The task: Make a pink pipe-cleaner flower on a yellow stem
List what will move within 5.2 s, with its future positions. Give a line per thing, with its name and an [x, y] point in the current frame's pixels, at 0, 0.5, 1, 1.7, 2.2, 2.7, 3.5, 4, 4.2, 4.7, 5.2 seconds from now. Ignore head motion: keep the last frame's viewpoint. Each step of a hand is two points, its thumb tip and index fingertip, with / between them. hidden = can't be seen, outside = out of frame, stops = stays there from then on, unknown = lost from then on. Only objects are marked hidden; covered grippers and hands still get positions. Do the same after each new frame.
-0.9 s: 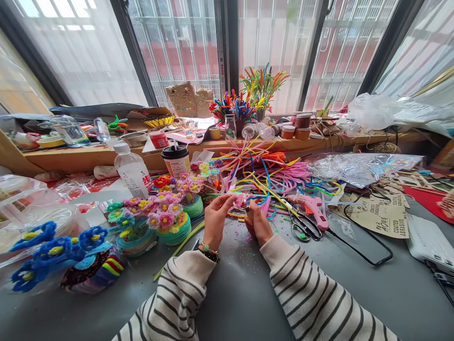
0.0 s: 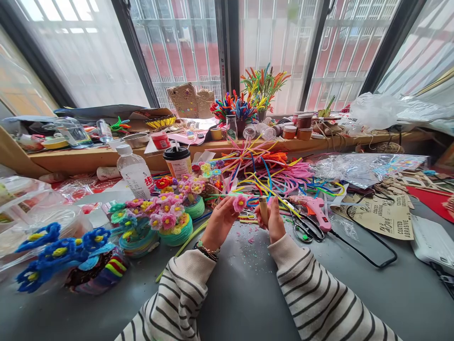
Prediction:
pink pipe-cleaner flower: [240, 202] [242, 202] [232, 189] [184, 132] [197, 160] [192, 163] hidden hidden hidden hidden hidden
left hand: [233, 200]/[236, 198] [235, 201]/[238, 197] [236, 202]/[239, 195] [192, 135]/[189, 135] [200, 162]/[200, 162] [196, 166]/[194, 167] [190, 167]/[194, 165] [241, 198]/[245, 192] [234, 198]/[238, 192] [234, 199]/[238, 194] [239, 203]/[237, 200]
right hand: [275, 197]/[256, 214] [272, 213]/[265, 199] [263, 207]/[260, 201] [261, 208]/[261, 197] [259, 211]/[257, 200] [257, 212]/[255, 201] [260, 214]/[253, 211] [261, 213]/[254, 212] [274, 192]/[270, 190] [287, 181]/[288, 179] [282, 174]/[285, 175]

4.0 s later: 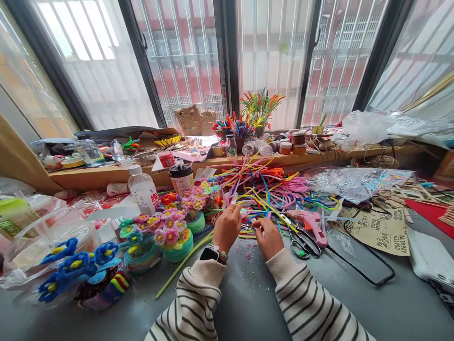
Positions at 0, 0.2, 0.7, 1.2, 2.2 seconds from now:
pink pipe cleaner: hidden hidden hidden [280, 188] [275, 163]
left hand: [239, 212]/[243, 206] [233, 212]/[237, 206] [233, 213]/[237, 208] [238, 217]/[237, 214] [234, 214]/[235, 213]
right hand: [259, 227]/[252, 226] [271, 205]/[268, 203] [286, 194]/[287, 192] [280, 187]/[283, 188] [286, 151]/[286, 154]

